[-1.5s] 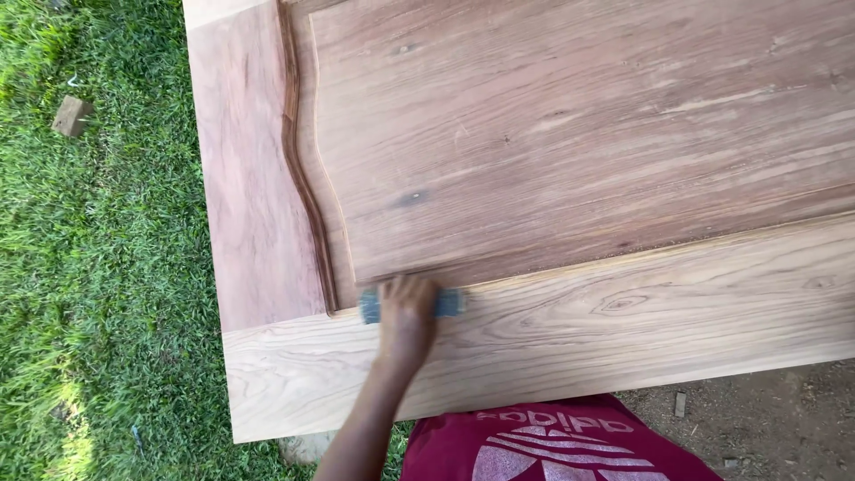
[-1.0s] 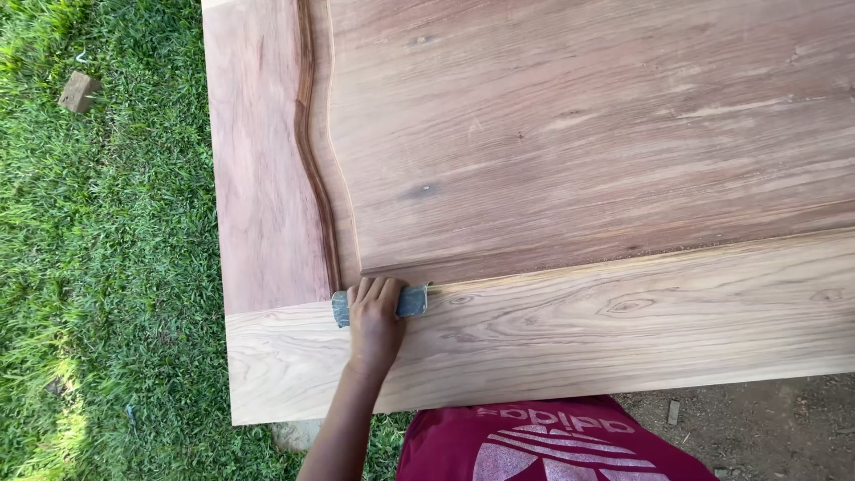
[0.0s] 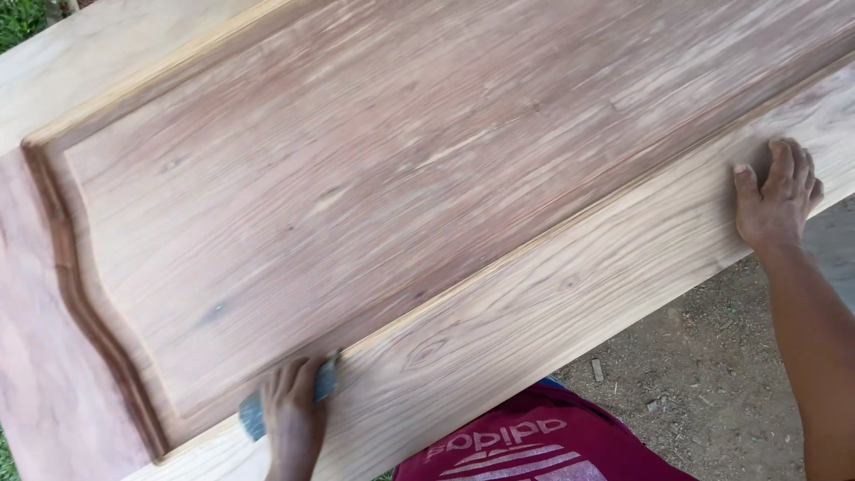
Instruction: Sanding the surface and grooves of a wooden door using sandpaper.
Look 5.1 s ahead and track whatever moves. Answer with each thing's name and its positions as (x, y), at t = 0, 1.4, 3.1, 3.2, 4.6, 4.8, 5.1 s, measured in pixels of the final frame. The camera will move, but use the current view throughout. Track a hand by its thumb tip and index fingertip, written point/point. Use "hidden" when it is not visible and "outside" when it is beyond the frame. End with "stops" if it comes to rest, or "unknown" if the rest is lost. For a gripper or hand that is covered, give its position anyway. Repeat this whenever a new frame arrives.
folded blue-gray sandpaper: (290, 398) (550, 198) (483, 259) (525, 236) (221, 416) (321, 370) (210, 428)
left hand: (313, 394)/(317, 356) (566, 188)/(572, 174) (501, 243)/(511, 230) (538, 221)/(547, 209) (246, 397)/(257, 377) (331, 369)/(336, 352) (231, 413)/(238, 400)
right hand: (737, 169)/(773, 143) (784, 92)/(801, 78) (788, 90)/(806, 72) (784, 93)/(806, 75) (553, 220)/(579, 185) (573, 201)/(572, 208) (568, 210)/(570, 202)

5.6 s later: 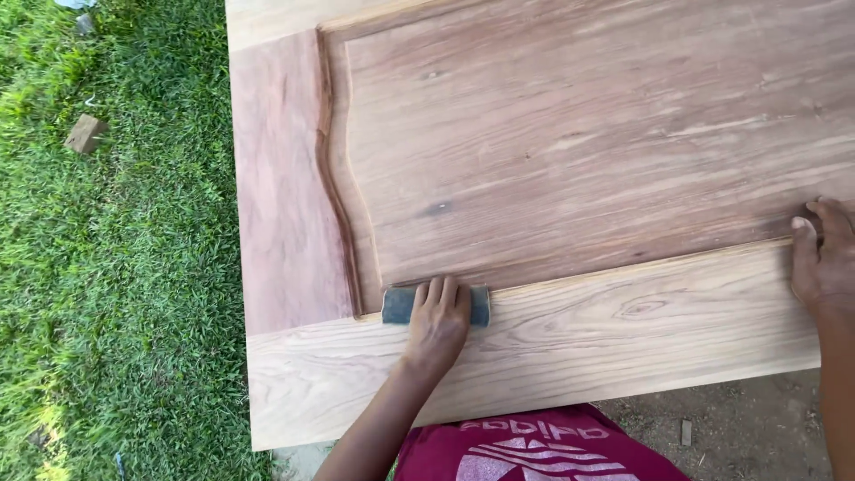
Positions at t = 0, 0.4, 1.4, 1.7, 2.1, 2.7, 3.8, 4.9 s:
folded blue-gray sandpaper: (436, 306) (459, 288) (488, 285) (505, 284) (447, 289) (761, 221) (834, 224) outside
left hand: (456, 305)/(459, 288) (479, 291)/(485, 271) (503, 285)/(510, 277) (515, 288)/(527, 274) (458, 291)/(472, 266) (783, 224)/(795, 205) (849, 220)/outside outside
right hand: (803, 224)/(815, 215) (807, 223)/(820, 214) (817, 217)/(834, 210) (816, 224)/(827, 216) (803, 213)/(818, 205) outside outside outside

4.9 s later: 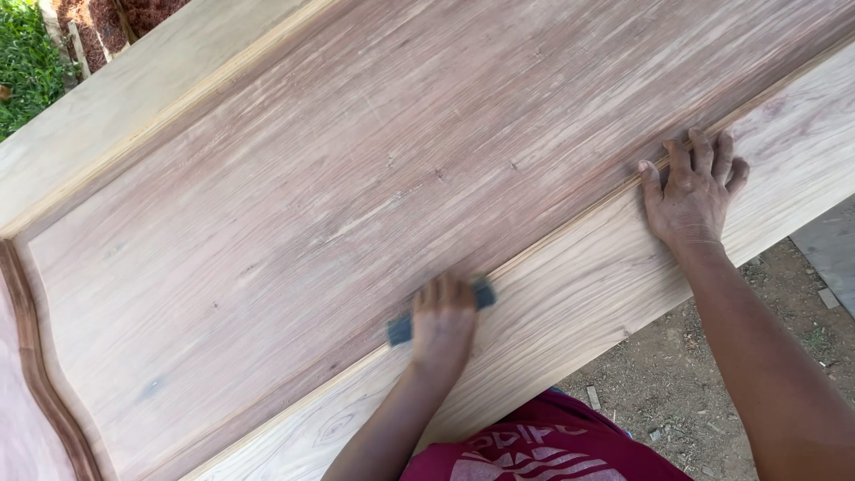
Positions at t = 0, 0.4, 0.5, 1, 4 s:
folded blue-gray sandpaper: (441, 311) (444, 283) (480, 250) (398, 327) outside
left hand: (451, 302)/(454, 287) (459, 272)/(459, 261) (497, 246)/(495, 234) (416, 307)/(417, 295) outside
right hand: (642, 168)/(670, 143) (639, 166)/(668, 141) (640, 166)/(669, 141) (639, 165)/(667, 141) (369, 372)/(400, 330)

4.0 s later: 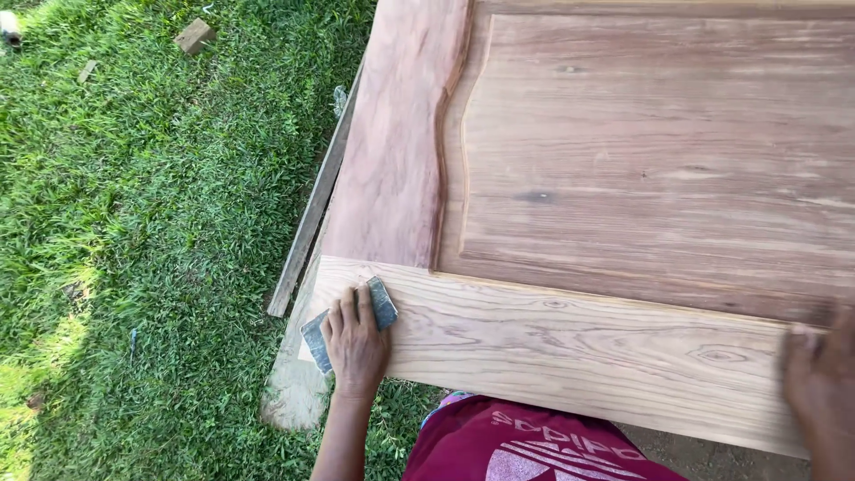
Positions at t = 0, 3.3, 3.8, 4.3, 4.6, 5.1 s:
folded blue-gray sandpaper: (349, 323) hidden hidden hidden outside (329, 86)
right hand: (802, 327)/(848, 316) (379, 208)/(420, 188) (347, 157)/(385, 145) (325, 140)/(357, 149) (271, 134)/(297, 134) (332, 217)/(348, 246)

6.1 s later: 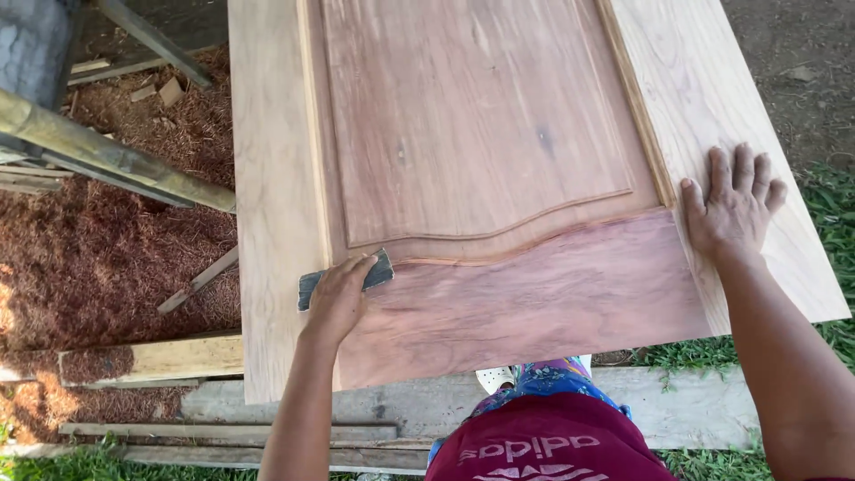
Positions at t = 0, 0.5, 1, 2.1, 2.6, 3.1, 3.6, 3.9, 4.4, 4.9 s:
folded blue-gray sandpaper: (345, 279) (335, 261) (358, 248) (452, 236) (494, 207) (533, 192) (588, 187) (597, 179) (520, 198) (576, 177)
left hand: (357, 290)/(370, 254) (336, 265)/(362, 243) (371, 248)/(391, 235) (466, 237)/(475, 228) (511, 210)/(530, 189) (560, 192)/(576, 180) (608, 189)/(618, 184) (614, 188)/(625, 180) (539, 202)/(559, 185) (620, 184)/(624, 164)
right hand: (687, 181)/(721, 149) (695, 155)/(726, 124) (695, 139)/(727, 108) (690, 133)/(719, 104) (692, 127)/(729, 98) (694, 122)/(727, 92) (690, 122)/(725, 91) (692, 120)/(726, 90) stops

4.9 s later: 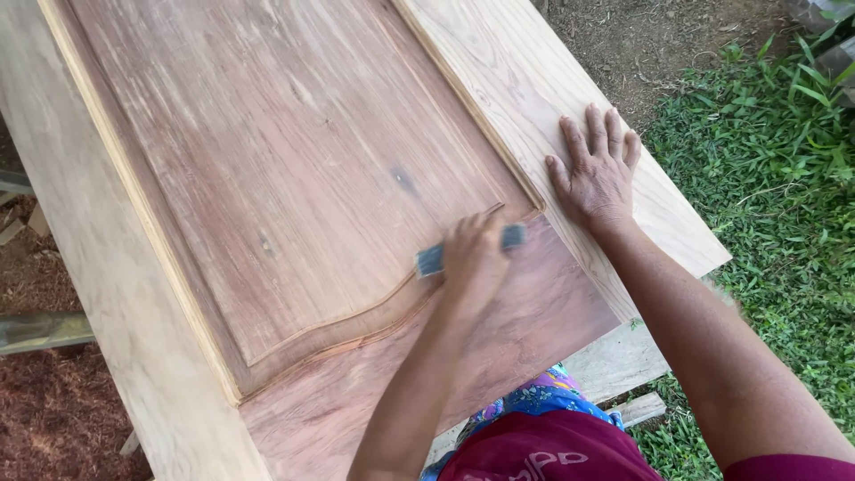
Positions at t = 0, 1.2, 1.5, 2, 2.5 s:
folded blue-gray sandpaper: (470, 250) (469, 238) (452, 253) (477, 246) (485, 248)
left hand: (513, 241)/(507, 221) (487, 233)/(490, 228) (476, 239)/(484, 231) (507, 230)/(505, 221) (504, 231)/(506, 225)

